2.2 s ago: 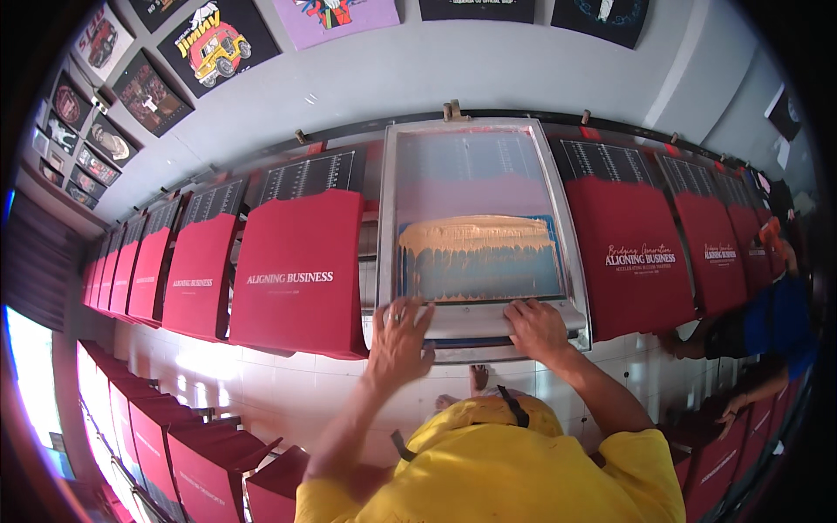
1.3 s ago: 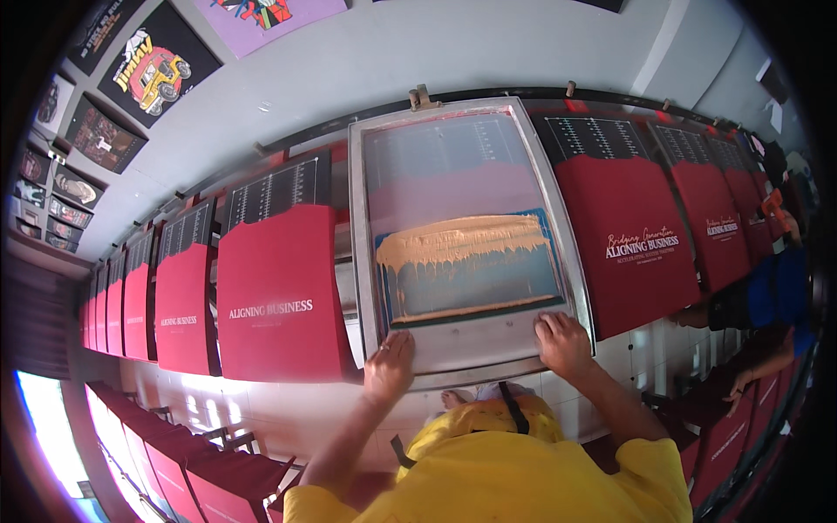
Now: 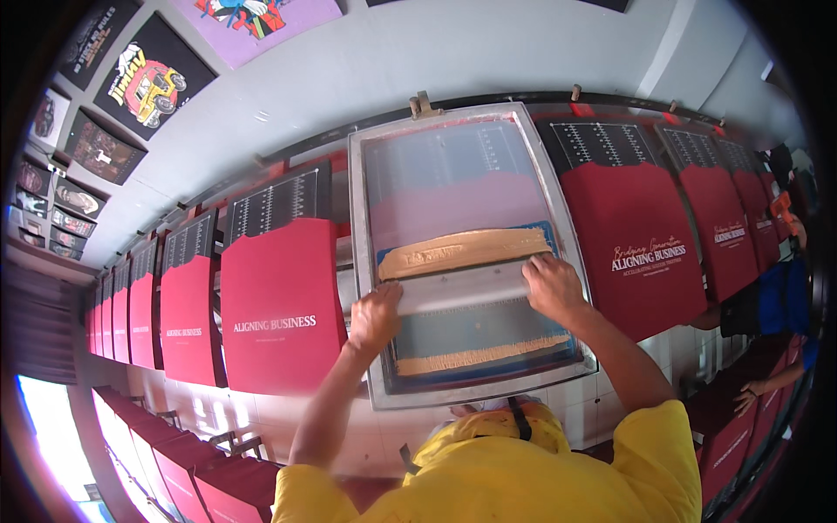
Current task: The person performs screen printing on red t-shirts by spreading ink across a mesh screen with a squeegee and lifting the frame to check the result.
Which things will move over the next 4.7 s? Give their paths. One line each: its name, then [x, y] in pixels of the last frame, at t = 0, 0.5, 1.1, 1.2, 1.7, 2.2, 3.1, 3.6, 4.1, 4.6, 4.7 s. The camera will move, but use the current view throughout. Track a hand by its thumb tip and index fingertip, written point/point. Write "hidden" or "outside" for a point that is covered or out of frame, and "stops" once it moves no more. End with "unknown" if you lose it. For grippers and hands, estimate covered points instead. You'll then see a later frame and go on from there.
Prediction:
aluminium mesh printing screen frame: [462, 242] [462, 242] [462, 242] [462, 242] [468, 235] [450, 236] [282, 282] [281, 278] [278, 271] [264, 283] [264, 283]
metal-handled squeegee: [464, 284] [471, 338] [483, 373] [477, 377] [477, 377] [477, 377] [477, 377] [477, 377] [477, 377] [272, 384] [267, 383]
left hand: [390, 307]/[400, 289] [391, 352]/[399, 332] [413, 395]/[414, 367] [406, 387]/[397, 360] [361, 348]/[365, 359] [340, 350]/[346, 361] [234, 353]/[240, 356] [235, 353]/[239, 352] [232, 352]/[237, 355] [276, 418]/[289, 417] [288, 417]/[304, 414]
right hand: [534, 283]/[532, 276] [541, 322]/[541, 320] [524, 383]/[539, 351] [539, 364]/[554, 336] [587, 298]/[587, 294] [584, 305]/[581, 311] [403, 332]/[407, 341] [400, 331]/[405, 338] [398, 333]/[403, 332] [316, 401]/[297, 379] [308, 391]/[295, 372]

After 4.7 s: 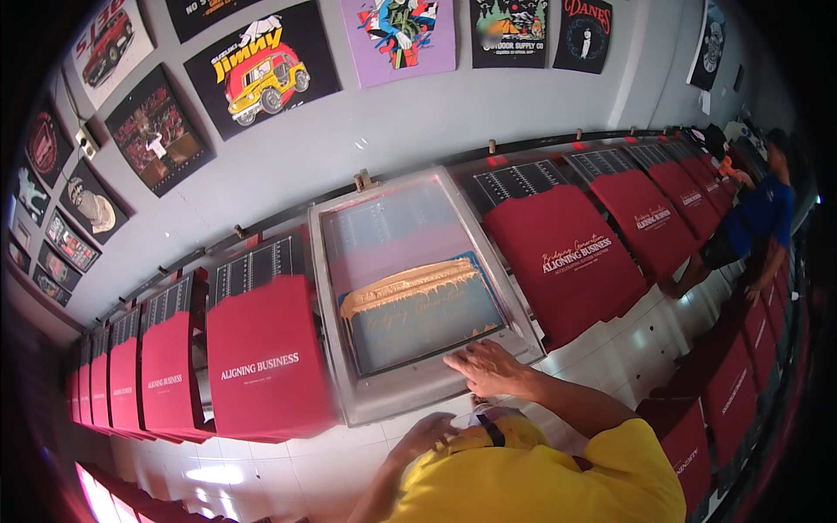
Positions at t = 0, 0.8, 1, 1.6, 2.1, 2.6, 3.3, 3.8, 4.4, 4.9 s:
metal-handled squeegee: [435, 375] [415, 306] [401, 287] [436, 359] [435, 357] [423, 329] [438, 372] [414, 299] [439, 374] [446, 377]
left hand: [447, 421]/[453, 418] [446, 405]/[463, 409] [447, 405]/[464, 412] [416, 401]/[409, 379] [377, 379]/[381, 372] [367, 350]/[370, 343] [377, 392]/[381, 380] [357, 321]/[360, 319] [382, 409]/[386, 389] [353, 388]/[341, 378]
right hand: [473, 376]/[456, 360] [442, 307]/[436, 300] [437, 291]/[435, 280] [471, 360]/[461, 349] [501, 347]/[496, 339] [485, 315]/[483, 312] [500, 352]/[496, 347] [472, 287]/[469, 281] [495, 375]/[494, 356] [515, 320]/[523, 308]

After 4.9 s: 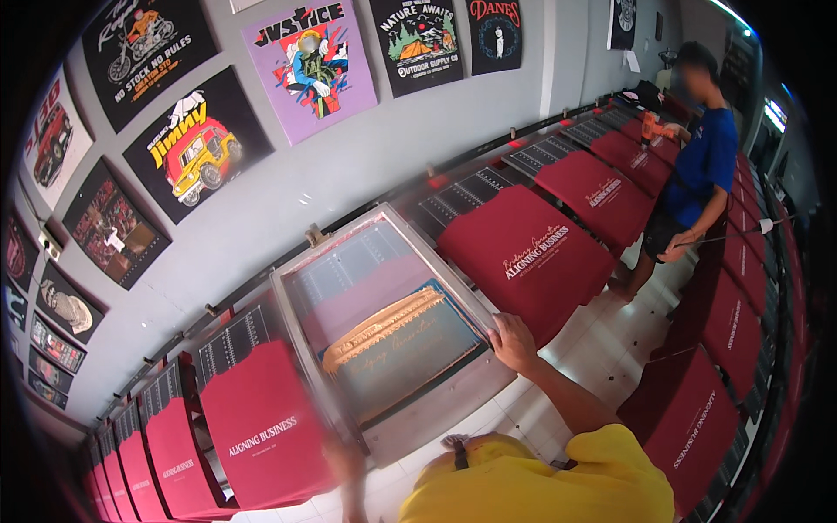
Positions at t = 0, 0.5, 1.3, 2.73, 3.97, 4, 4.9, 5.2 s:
aluminium mesh printing screen frame: [382, 320] [378, 325] [292, 389] [265, 398] [255, 405] stops
metal-handled squeegee: [438, 403] [438, 403] [438, 403] [438, 403] [258, 432] [257, 428] [283, 471] [269, 473]
left hand: [354, 440]/[340, 433] [341, 436]/[344, 436] [259, 487]/[265, 487] [238, 483]/[245, 488] [297, 507]/[314, 514] [297, 507]/[314, 514] [283, 514]/[283, 504] [243, 488]/[240, 479]
right hand: [488, 333]/[493, 320] [503, 314]/[509, 323] [436, 393]/[440, 390] [370, 412]/[378, 415] [278, 428]/[269, 422] [278, 426]/[269, 420] [305, 474]/[291, 463] [304, 459]/[294, 454]

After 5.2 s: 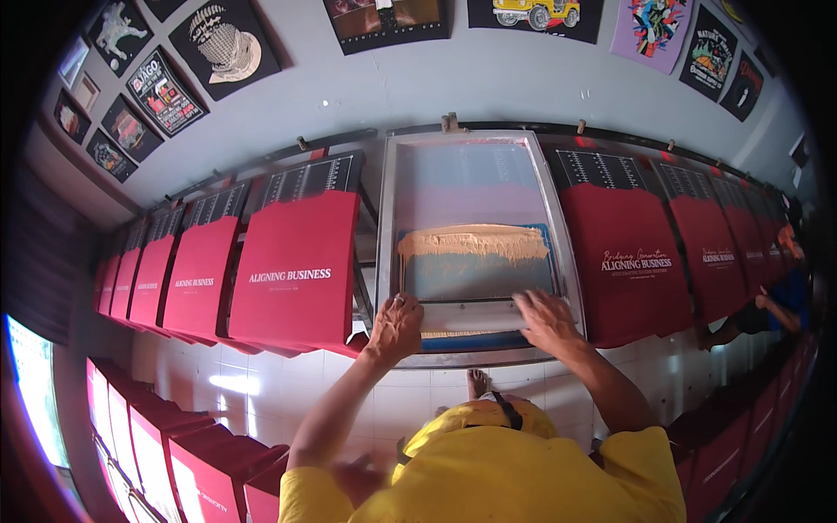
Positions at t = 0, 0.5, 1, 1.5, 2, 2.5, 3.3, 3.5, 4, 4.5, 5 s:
aluminium mesh printing screen frame: [472, 238] [472, 238] [472, 238] [472, 238] [472, 238] [472, 238] [479, 234] [479, 233] [470, 235] [342, 248] [306, 242]
metal-handled squeegee: [475, 316] [480, 342] [475, 264] [478, 339] [477, 260] [478, 337] [481, 350] stops
left hand: [412, 323]/[420, 311] [408, 340]/[418, 331] [410, 268]/[416, 262] [407, 339]/[418, 325] [410, 263]/[418, 256] [409, 339]/[419, 329] [381, 326]/[373, 314] [377, 317]/[373, 323] [369, 317]/[367, 318] [256, 323]/[264, 326] [234, 302]/[241, 305]
right hand: [530, 316]/[524, 305] [544, 342]/[543, 334] [536, 265]/[535, 262] [545, 336]/[540, 326] [535, 258]/[535, 254] [542, 337]/[542, 329] [578, 304]/[583, 297] [579, 301]/[580, 297] [586, 310]/[587, 306] [470, 322]/[473, 316] [403, 305]/[410, 300]

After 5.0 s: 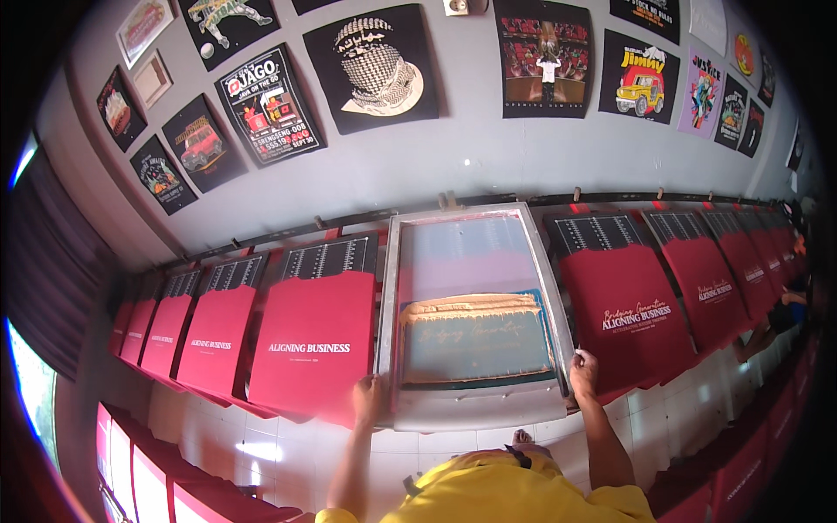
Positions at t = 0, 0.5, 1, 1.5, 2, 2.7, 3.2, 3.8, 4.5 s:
metal-handled squeegee: [479, 405] [479, 405] [479, 405] [482, 390] [477, 330] [473, 320] [470, 318] [477, 379] [479, 404]
left hand: [375, 376]/[377, 379] [379, 377]/[381, 380] [379, 379]/[380, 379] [478, 435]/[484, 436] [477, 421]/[487, 437] [473, 427]/[481, 438] [474, 421]/[477, 437] [428, 397]/[431, 375] [417, 402]/[423, 391]
right hand: [575, 355]/[576, 351] [576, 352]/[576, 348] [566, 353]/[570, 344] [513, 401]/[505, 386] [502, 342]/[497, 329] [499, 323]/[494, 316] [500, 322]/[501, 311] [514, 379]/[506, 365] [535, 395]/[533, 391]

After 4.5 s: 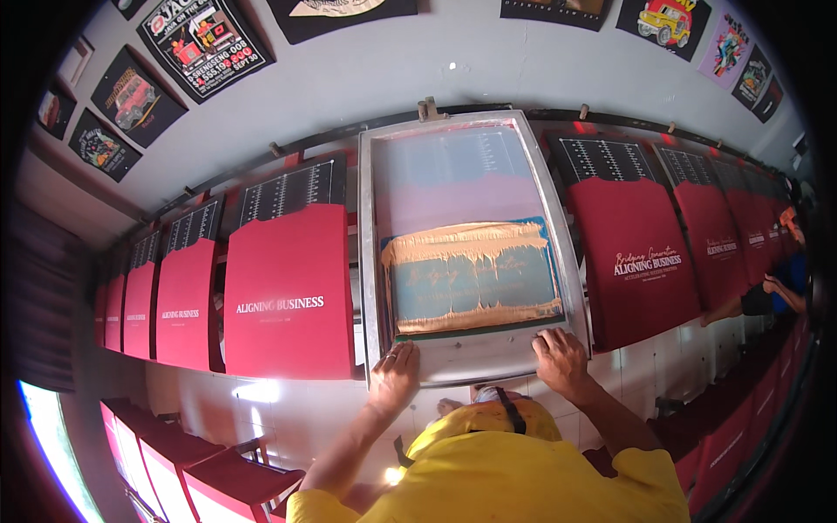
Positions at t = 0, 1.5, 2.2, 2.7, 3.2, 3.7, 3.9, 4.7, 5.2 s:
aluminium mesh printing screen frame: [463, 235] [463, 235] [463, 235] [467, 233] [463, 234] [362, 263] [312, 275] [288, 260] [285, 261]
metal-handled squeegee: [476, 354] [459, 256] [475, 349] [434, 339] stops
left hand: [407, 359]/[413, 347] [390, 273]/[398, 264] [409, 380]/[417, 352] [359, 335]/[358, 335] [350, 329]/[356, 338] [276, 354]/[284, 355] [243, 354]/[253, 359] [229, 335]/[236, 338] [229, 336]/[234, 337]
right hand: [540, 349]/[538, 344] [523, 258]/[522, 248] [512, 376]/[528, 342] [574, 294]/[575, 290] [576, 292]/[572, 304] [508, 326]/[506, 329] [454, 329]/[454, 335] [409, 317]/[412, 323] [404, 319]/[410, 318]

